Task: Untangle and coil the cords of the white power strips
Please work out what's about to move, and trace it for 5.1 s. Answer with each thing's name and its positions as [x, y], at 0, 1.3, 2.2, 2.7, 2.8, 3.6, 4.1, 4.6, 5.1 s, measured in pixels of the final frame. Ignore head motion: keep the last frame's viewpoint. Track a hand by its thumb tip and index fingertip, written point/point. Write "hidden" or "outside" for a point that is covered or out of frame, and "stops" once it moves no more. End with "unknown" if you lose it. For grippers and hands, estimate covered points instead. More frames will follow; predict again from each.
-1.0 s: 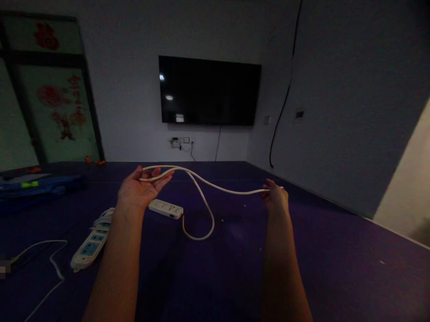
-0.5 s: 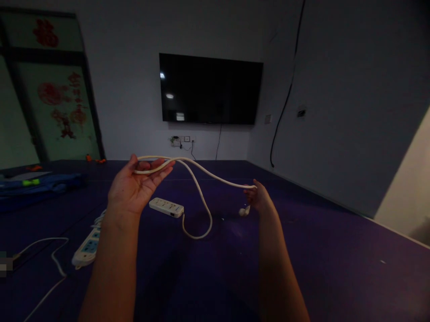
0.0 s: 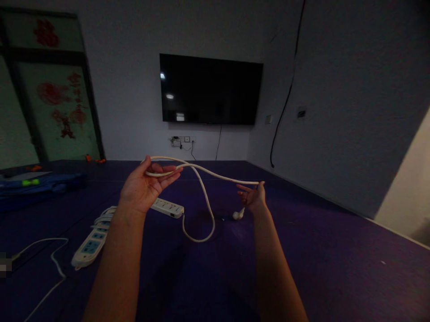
white power strip with red switch and cord: [168, 208] [172, 209] [174, 175] [175, 164] [181, 164] [203, 168] [178, 151] [204, 220] [191, 188]
left hand: [150, 157]/[156, 170] [174, 212]/[178, 198] [174, 186]/[168, 172] [184, 173]/[169, 154] [188, 174]/[175, 155] [202, 185]/[199, 180] [174, 168]/[186, 156] [176, 227]/[197, 212] [189, 196]/[185, 197]
right hand: [261, 183]/[238, 185] [248, 169]/[242, 175] [226, 203]/[217, 194] [188, 198]/[176, 185] [186, 194]/[178, 180] [224, 163]/[215, 164] [194, 183]/[192, 191] unknown

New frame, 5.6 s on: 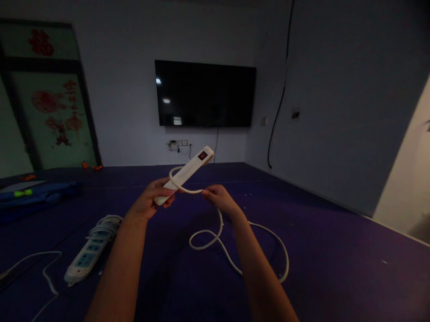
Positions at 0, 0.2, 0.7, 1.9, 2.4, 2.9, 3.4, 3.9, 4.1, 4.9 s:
white power strip with red switch and cord: [185, 174] [196, 195] [194, 233] [181, 166] [182, 170] [200, 234] [196, 202] [184, 172] [185, 169] [198, 197]
left hand: [173, 194]/[180, 187] [170, 215]/[187, 197] [167, 247]/[189, 225] [184, 184]/[173, 171] [168, 194]/[172, 172] [174, 254]/[197, 225] [187, 217]/[188, 203] [183, 187]/[177, 176] [184, 185]/[176, 173] [171, 220]/[187, 189]
right hand: [200, 191]/[205, 200] [204, 201]/[210, 200] [202, 211]/[206, 206] [196, 181]/[190, 177] [198, 193]/[206, 199] [203, 213]/[209, 208] [209, 186]/[209, 189] [198, 180]/[192, 172] [199, 180]/[194, 171] [208, 197]/[211, 193]

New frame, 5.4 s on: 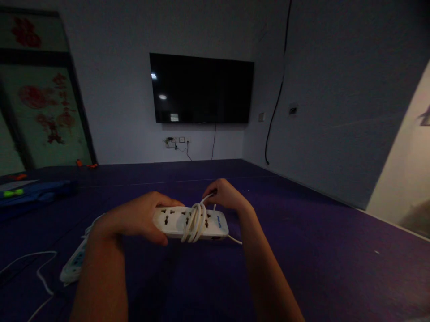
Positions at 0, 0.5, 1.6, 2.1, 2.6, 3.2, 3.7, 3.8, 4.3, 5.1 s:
white power strip with red switch and cord: [192, 223] [193, 193] [175, 155] [206, 209] [203, 209] [177, 166] [178, 158] [178, 157] [203, 195] [189, 171]
left hand: [166, 242]/[187, 215] [181, 209]/[185, 195] [166, 177]/[170, 164] [176, 213]/[193, 202] [194, 218]/[194, 207] [179, 179]/[166, 174] [167, 172]/[174, 172] [165, 171]/[177, 172] [176, 204]/[194, 197] [191, 184]/[179, 177]
right hand: [203, 204]/[201, 203] [208, 182]/[201, 182] [196, 180]/[185, 184] [201, 196]/[207, 197] [209, 181]/[213, 186] [193, 178]/[187, 178] [194, 179]/[190, 184] [196, 181]/[195, 187] [211, 187]/[216, 189] [198, 183]/[194, 174]

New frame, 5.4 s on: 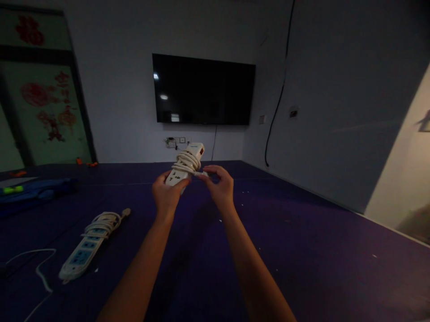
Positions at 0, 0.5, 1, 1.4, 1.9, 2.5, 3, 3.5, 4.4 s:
white power strip with red switch and cord: [185, 164] [189, 167] [209, 187] [256, 208] [261, 211] [267, 215] stops
left hand: [188, 178]/[176, 172] [200, 182]/[180, 177] [218, 207]/[207, 196] [220, 220]/[219, 208] [172, 226]/[174, 222] [175, 230]/[176, 224] [173, 229]/[175, 223] [154, 219]/[149, 215] unknown
right hand: [200, 175]/[203, 171] [208, 178]/[211, 166] [209, 197]/[214, 190] [257, 209]/[262, 204] unknown

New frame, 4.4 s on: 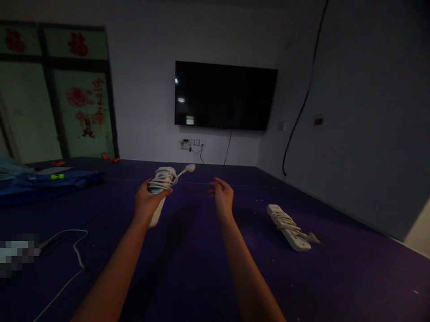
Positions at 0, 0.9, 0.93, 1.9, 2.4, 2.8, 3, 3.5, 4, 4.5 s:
right hand: [217, 182]/[216, 177] [247, 165]/[247, 161] [246, 165]/[246, 162] [214, 176]/[224, 160] [218, 175]/[221, 163] [221, 174]/[224, 162] [224, 173]/[222, 166] [227, 173]/[224, 172] [220, 181]/[221, 174] [210, 189]/[210, 185]

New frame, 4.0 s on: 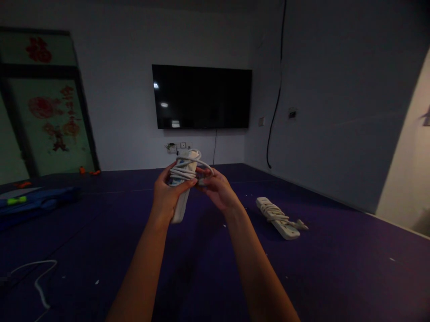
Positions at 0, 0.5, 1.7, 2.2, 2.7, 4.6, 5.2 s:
white power strip with blue sockets and cord: [183, 182] [182, 189] [202, 186] [162, 157] [175, 160] [147, 176] [186, 161]
left hand: [195, 179]/[181, 163] [192, 193]/[186, 167] [188, 201]/[190, 187] [166, 179]/[154, 170] [175, 186]/[167, 171] [148, 191]/[139, 183] [184, 187]/[173, 169]
right hand: [202, 180]/[202, 173] [193, 190]/[194, 186] [219, 172]/[216, 171] [219, 186]/[219, 187] [206, 182]/[208, 189] [247, 162]/[245, 167] [191, 196]/[193, 187]

